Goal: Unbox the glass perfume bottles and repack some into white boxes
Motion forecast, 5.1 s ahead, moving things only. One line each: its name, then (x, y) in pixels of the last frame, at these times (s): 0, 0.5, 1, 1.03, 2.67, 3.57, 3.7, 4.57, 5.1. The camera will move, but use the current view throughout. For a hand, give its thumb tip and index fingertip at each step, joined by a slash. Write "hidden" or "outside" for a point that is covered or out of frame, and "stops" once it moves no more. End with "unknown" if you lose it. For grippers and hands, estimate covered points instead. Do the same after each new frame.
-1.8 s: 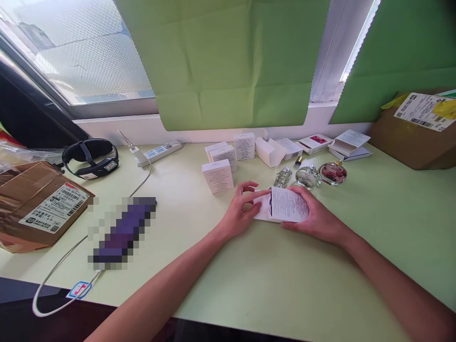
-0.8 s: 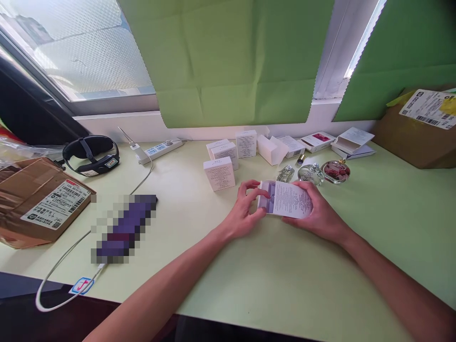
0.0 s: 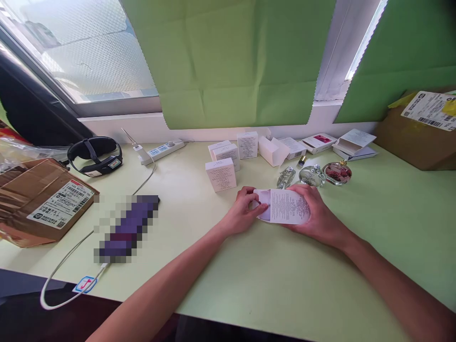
white perfume box with picture: (289, 206) (306, 208) (383, 138) (360, 131) (297, 130) stops
white cardboard insert: (264, 202) (273, 204) (279, 209) (278, 209) (281, 134) stops
round greenish glass perfume bottle: hidden hidden (293, 229) (293, 230) (308, 216) (306, 197) (305, 196) (307, 198) (317, 192)
silver bottle cap: hidden hidden hidden hidden (298, 194) (265, 175) (261, 173) (259, 167) (259, 167)
left hand: (267, 205)/(266, 207) (257, 200)/(260, 201) (257, 207)/(266, 193) (256, 208)/(267, 195) (300, 203)/(304, 202) (273, 168)/(270, 176) (264, 177)/(261, 179) (304, 185)/(296, 189) (304, 172)/(287, 181)
right hand: (284, 222)/(287, 191) (307, 228)/(303, 195) (397, 118)/(405, 113) (397, 118)/(405, 113) unknown

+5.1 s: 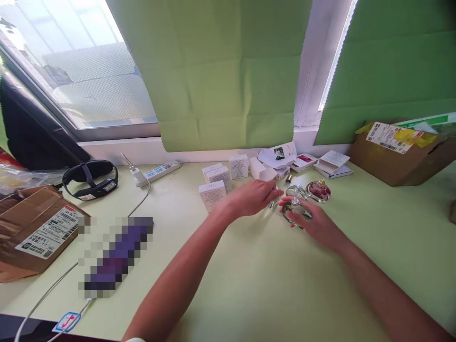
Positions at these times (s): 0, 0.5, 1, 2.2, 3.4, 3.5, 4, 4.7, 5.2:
round greenish glass perfume bottle: (296, 213) (355, 193) (336, 194) stops
white perfume box with printed text: (212, 195) (212, 195) (215, 196) (268, 227) (273, 225) stops
left hand: (284, 195)/(272, 202) (283, 202)/(280, 198) (219, 194)/(222, 183) (252, 214)/(258, 206) (256, 214)/(254, 218) (252, 210)/(254, 218) (255, 219)/(256, 222) (258, 226)/(251, 219) (246, 214)/(247, 218)
right hand: (290, 214)/(284, 202) (346, 189)/(355, 186) (345, 193)/(357, 180) (279, 222)/(274, 208) (279, 244)/(273, 210) (279, 245)/(273, 210) (277, 237)/(275, 206) stops

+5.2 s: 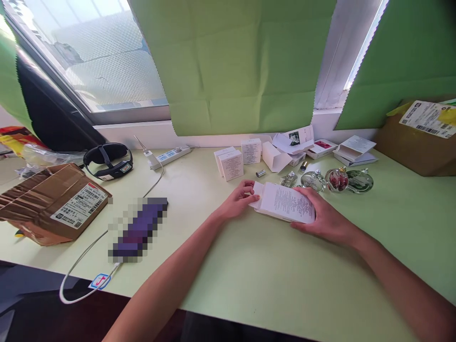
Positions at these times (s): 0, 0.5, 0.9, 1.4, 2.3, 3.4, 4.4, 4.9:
white perfume box with printed text: (292, 205) (308, 178) (329, 144) (329, 144) (329, 144) (329, 144) (329, 144) (328, 151)
white cardboard insert: (264, 197) (272, 208) (263, 208) (250, 188) (297, 148) stops
round clear glass perfume bottle: hidden (282, 227) (280, 224) (303, 217) (303, 212) (330, 184) (314, 167) (314, 167)
gold bottle cap: hidden hidden (261, 218) (284, 209) (266, 166) hidden (275, 197) (275, 197)
left hand: (259, 197)/(259, 202) (253, 202)/(254, 201) (253, 197)/(258, 196) (239, 172)/(233, 182) (273, 158)/(263, 175) (277, 179)/(275, 172) (270, 196)/(269, 189) (271, 195)/(270, 188)

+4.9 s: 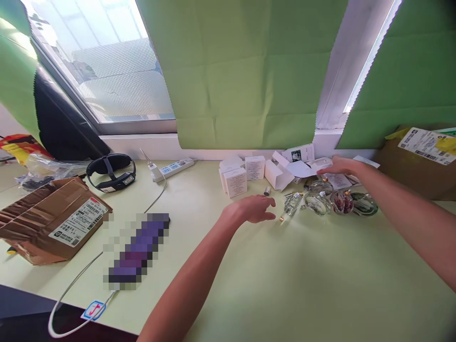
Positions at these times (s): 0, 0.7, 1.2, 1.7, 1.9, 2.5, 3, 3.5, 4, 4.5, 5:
white perfume box with printed text: (336, 179) (328, 169) (321, 171) (360, 143) (350, 159) stops
white perfume box with printed text: (236, 182) (236, 182) (236, 182) (236, 182) (236, 182) (237, 182) (275, 230) (290, 237) (291, 240) (289, 241) (292, 235)
left hand: (277, 216)/(275, 208) (318, 194)/(304, 178) (306, 187)/(293, 174) (281, 178)/(275, 172) (258, 171)/(255, 159) (242, 181)/(242, 173) (266, 211)/(268, 209) (272, 228)/(278, 220) (274, 235)/(279, 218) (272, 233)/(276, 217) (262, 222)/(269, 225)
right hand: (323, 167)/(327, 165) (332, 163)/(328, 161) (328, 168)/(324, 166) (350, 139)/(392, 125) (331, 147)/(339, 143) (271, 245)/(268, 245) (284, 236)/(282, 215) (301, 233)/(292, 221) (302, 235)/(291, 221) (301, 236)/(291, 222) (305, 232)/(293, 218)

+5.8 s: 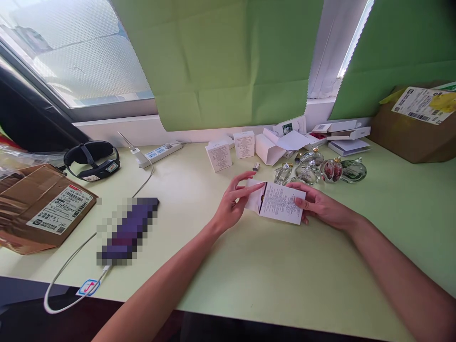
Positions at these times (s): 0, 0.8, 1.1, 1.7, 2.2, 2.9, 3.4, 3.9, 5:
white perfume box with printed text: (281, 203) (279, 202) (276, 203) (292, 213) (340, 115) (329, 145) stops
white cardboard insert: hidden hidden (250, 193) (255, 196) (260, 200) (237, 167) (245, 127) stops
round pink glass perfume bottle: hidden hidden hidden hidden (273, 221) (288, 216) (294, 207) (291, 206) (299, 196)
gold bottle cap: hidden hidden hidden hidden (253, 212) (267, 207) (283, 188) (248, 164) (248, 164)
left hand: (249, 192)/(265, 187) (254, 200)/(257, 186) (254, 193)/(255, 198) (240, 186)/(240, 192) (243, 194)/(248, 183) (224, 153)/(222, 160) (284, 186)/(287, 193) (279, 181)/(281, 175) (296, 178)/(285, 187)
right hand: (294, 200)/(285, 189) (292, 199)/(284, 189) (287, 209)/(281, 189) (301, 233)/(292, 196) (365, 143)/(383, 95) (282, 223)/(268, 201) (285, 205)/(275, 201) (282, 202)/(274, 197) (286, 195)/(280, 189)

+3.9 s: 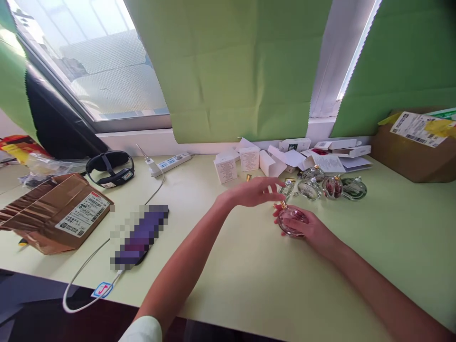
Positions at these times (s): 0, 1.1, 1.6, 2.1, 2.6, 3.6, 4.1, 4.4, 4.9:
round pink glass perfume bottle: (293, 220) (300, 212) (298, 211) (337, 194) (379, 173) (367, 179) stops
white perfume box with printed text: (227, 169) (227, 169) (227, 169) (227, 169) (227, 169) (260, 197) (286, 224) (286, 227) (286, 229)
left hand: (281, 197)/(283, 191) (297, 196)/(286, 203) (296, 193)/(281, 203) (263, 190)/(257, 194) (230, 163)/(228, 150) (251, 183)/(250, 178) (267, 212)/(271, 202) (267, 216)/(273, 203) (269, 220)/(275, 208)
right hand: (284, 217)/(277, 211) (287, 210)/(282, 203) (286, 209)/(283, 198) (327, 191)/(321, 176) (375, 166)/(387, 153) (289, 215)/(283, 196) (294, 215)/(284, 206) (293, 218)/(283, 210) (293, 219)/(283, 212)

